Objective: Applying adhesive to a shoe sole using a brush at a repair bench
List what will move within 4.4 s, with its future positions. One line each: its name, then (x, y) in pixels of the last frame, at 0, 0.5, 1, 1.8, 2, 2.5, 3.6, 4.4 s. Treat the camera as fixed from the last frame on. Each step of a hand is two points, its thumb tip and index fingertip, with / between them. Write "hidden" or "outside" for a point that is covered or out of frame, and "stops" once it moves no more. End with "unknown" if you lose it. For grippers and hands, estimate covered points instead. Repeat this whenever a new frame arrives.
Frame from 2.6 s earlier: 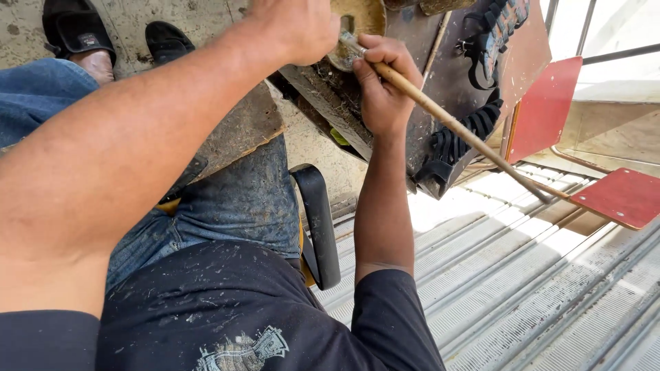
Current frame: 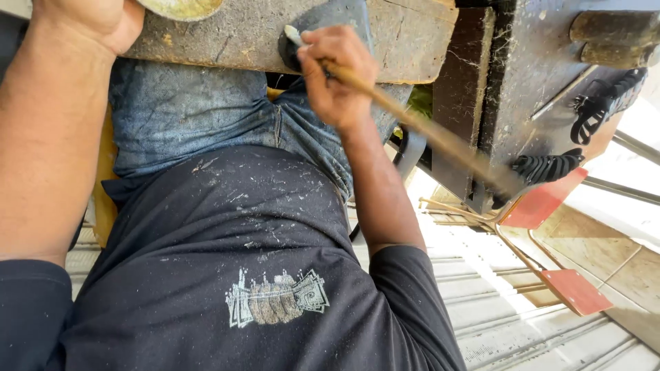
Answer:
long wooden-handled brush: (407, 115) (490, 75) (557, 132) (565, 115) stops
round yellowish glue dish: hidden hidden outside (547, 65) (541, 70) (551, 74) stops
dark rubber sole piece: (330, 23) (330, 23) (330, 23) (330, 23) (330, 23) (342, 44) (336, 45) hidden
right hand: (307, 48)/(310, 55) (378, 74)/(388, 77) (500, 161)/(524, 148) (511, 62)/(574, 63) (508, 63)/(574, 68) (363, 89)/(402, 50) (372, 65)/(392, 25) unknown

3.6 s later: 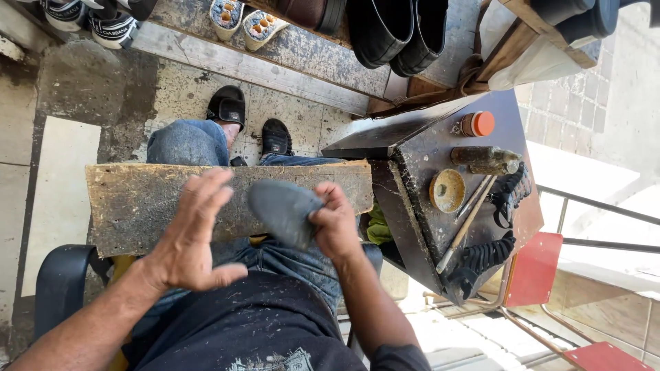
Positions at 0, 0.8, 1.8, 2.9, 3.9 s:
dark rubber sole piece: (284, 211) hidden hidden outside outside
worn wooden board: (229, 204) (219, 198) (224, 208) (232, 189) (230, 199)
left hand: (243, 275)/(231, 192) (231, 233)/(204, 187) (144, 213)/(66, 180) (164, 188)/(105, 139) (164, 197)/(105, 155)

